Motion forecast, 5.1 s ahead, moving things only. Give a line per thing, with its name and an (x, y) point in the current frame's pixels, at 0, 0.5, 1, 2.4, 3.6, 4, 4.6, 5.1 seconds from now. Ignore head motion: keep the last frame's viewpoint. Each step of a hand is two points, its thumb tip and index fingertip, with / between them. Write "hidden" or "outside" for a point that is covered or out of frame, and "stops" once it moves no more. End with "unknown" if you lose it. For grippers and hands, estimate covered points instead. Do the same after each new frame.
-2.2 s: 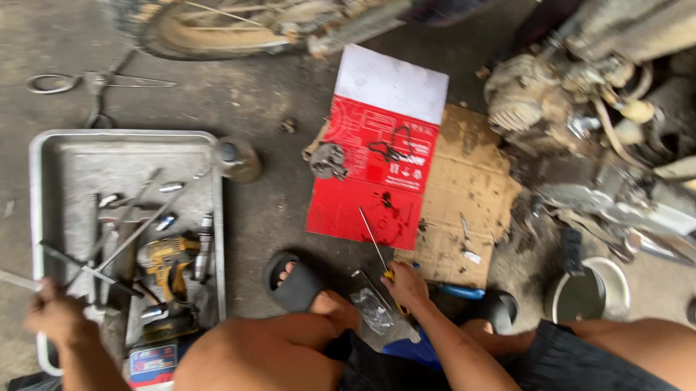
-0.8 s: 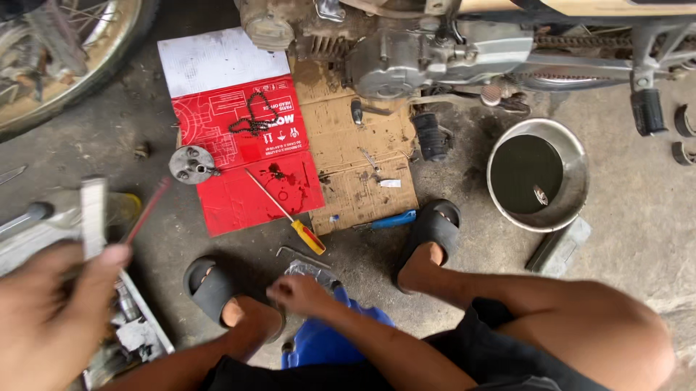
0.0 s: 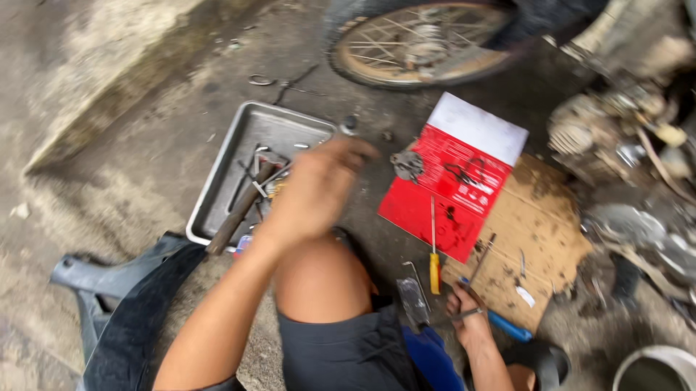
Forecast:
long T-handle socket wrench: (470, 280) (421, 239) hidden (522, 264) (522, 252) (513, 244) (522, 249) (515, 260)
long thin metal bolt: hidden hidden hidden (463, 149) (495, 154) (477, 154) (484, 158) (506, 173)
left hand: (346, 182)/(363, 180) (215, 274)/(225, 269) (244, 228)/(246, 232) (472, 167)/(469, 163) (492, 147)/(490, 164) (465, 136)/(471, 136) (480, 137)/(468, 149) (510, 155)/(502, 161)
right hand: (453, 290)/(456, 289) (442, 301)/(444, 281) unknown

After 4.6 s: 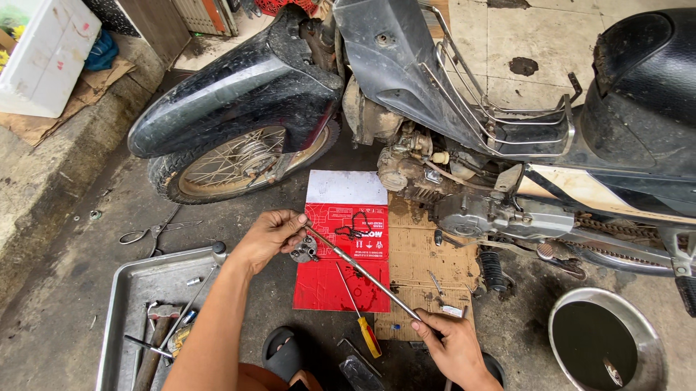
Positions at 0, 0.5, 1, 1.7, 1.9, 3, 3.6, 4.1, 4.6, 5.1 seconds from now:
long T-handle socket wrench: (389, 293) (397, 301) (392, 290) (387, 269) stops
long thin metal bolt: (320, 237) (349, 236) (393, 201) (395, 196) (397, 197) (397, 189) stops
left hand: (307, 223)/(304, 236) (344, 222)/(342, 227) (396, 211)/(387, 196) (398, 207)/(393, 194) (399, 208)/(393, 195) (398, 250)/(391, 250) (402, 249)/(385, 249) (396, 248)/(386, 255) (396, 251)/(394, 254) (393, 255)/(387, 257)
right hand: (416, 330)/(414, 318) (408, 334)/(406, 328) (386, 313)/(385, 322) (377, 300)/(378, 305) (376, 299)/(375, 305) (377, 297)/(373, 295) (380, 293)/(374, 292) stops

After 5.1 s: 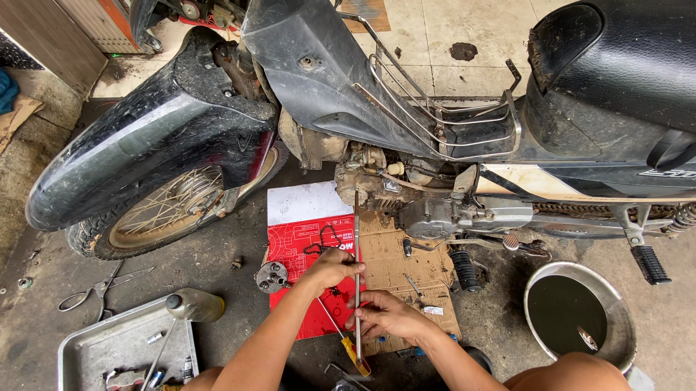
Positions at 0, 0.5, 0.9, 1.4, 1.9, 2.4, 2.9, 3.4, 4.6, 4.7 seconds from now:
long T-handle socket wrench: (358, 293) (355, 292) (355, 288) (361, 299) (363, 328) (370, 337) (363, 319) (360, 310) (356, 296) (356, 293)
long thin metal bolt: (357, 203) (356, 204) (355, 203) (358, 204) (318, 242) (322, 249) (328, 243) (336, 249) (349, 222) (350, 220)
left hand: (364, 274)/(359, 276) (368, 271)/(362, 280) (365, 264)/(362, 271) (353, 257)/(353, 254) (296, 233)/(298, 230) (312, 234)/(319, 235) (322, 227)/(330, 229) (331, 235)/(337, 236) (354, 226)/(347, 216) (354, 226)/(346, 214)
right hand: (355, 318)/(349, 314) (353, 318)/(346, 314) (356, 332)/(340, 340) (363, 325)/(352, 341) (383, 388)/outside (390, 390)/outside (386, 374)/(378, 388) (378, 366)/(380, 379) (358, 340)/(361, 320) (359, 339)/(359, 319)

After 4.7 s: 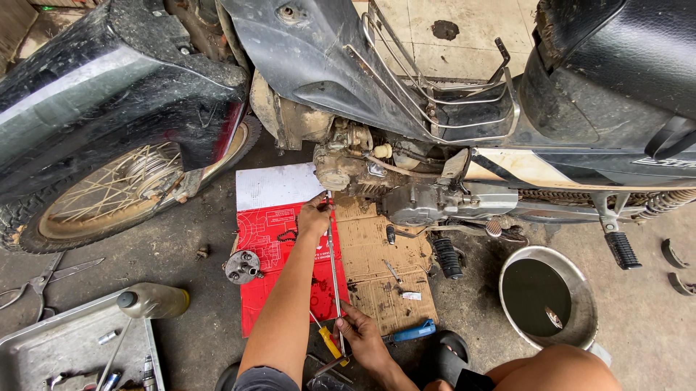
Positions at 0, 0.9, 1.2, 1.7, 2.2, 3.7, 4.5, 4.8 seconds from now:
long T-handle socket wrench: (335, 280) (325, 286) (324, 288) (325, 288) (325, 287) (326, 284) (320, 291) (326, 292)
left hand: (333, 209)/(324, 197) (330, 229)/(322, 215) (333, 262)/(335, 261) (337, 264)/(334, 264) (335, 267)/(326, 263) (333, 265)/(333, 261) (330, 280)/(330, 284) (330, 307)/(331, 307)
right hand: (338, 327)/(337, 307) (321, 324)/(317, 312) (319, 323)/(317, 317) (320, 328)/(317, 319) (322, 336)/(318, 325) (323, 332)/(321, 320) (334, 325)/(308, 333) (348, 321)/(317, 336)

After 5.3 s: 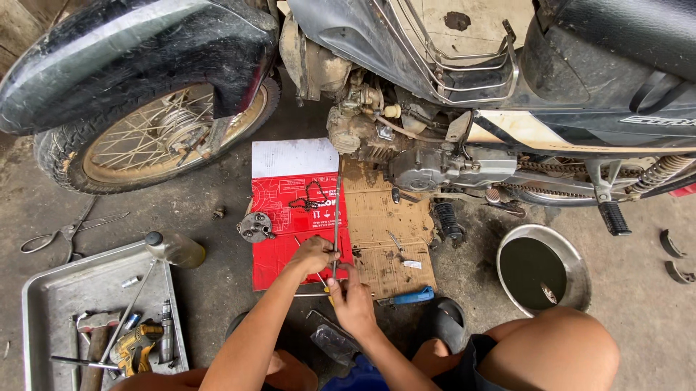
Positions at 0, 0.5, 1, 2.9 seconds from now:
long T-handle socket wrench: (335, 248) (342, 249) (336, 237) (360, 253)
left hand: (343, 259)/(338, 256) (346, 257)/(345, 254) (342, 261)/(351, 265) unknown
right hand: (333, 282)/(339, 269) (340, 305)/(346, 274) (333, 269)/(340, 262) unknown

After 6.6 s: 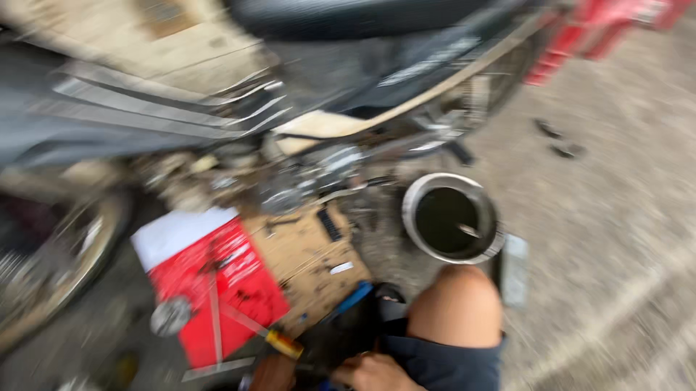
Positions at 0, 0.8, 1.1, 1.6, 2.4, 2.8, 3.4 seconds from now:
yellow-handled screwdriver: hidden (258, 332) (252, 339) (193, 344) outside outside outside
long T-handle socket wrench: (216, 324) (177, 322) (189, 314) (167, 318) outside outside outside
blue utility knife: (350, 300) (350, 300) (350, 300) (350, 300) outside outside outside
plastic oil bottle with black cap: hidden outside outside outside (70, 390) (26, 361) (26, 361)
left hand: (290, 374)/(293, 370) (226, 351)/(223, 344) (225, 346)/(222, 345) (216, 350)/(206, 349) outside outside outside
right hand: outside (285, 362)/(283, 341) (269, 378)/(274, 364) (302, 308)/(311, 306) outside outside outside

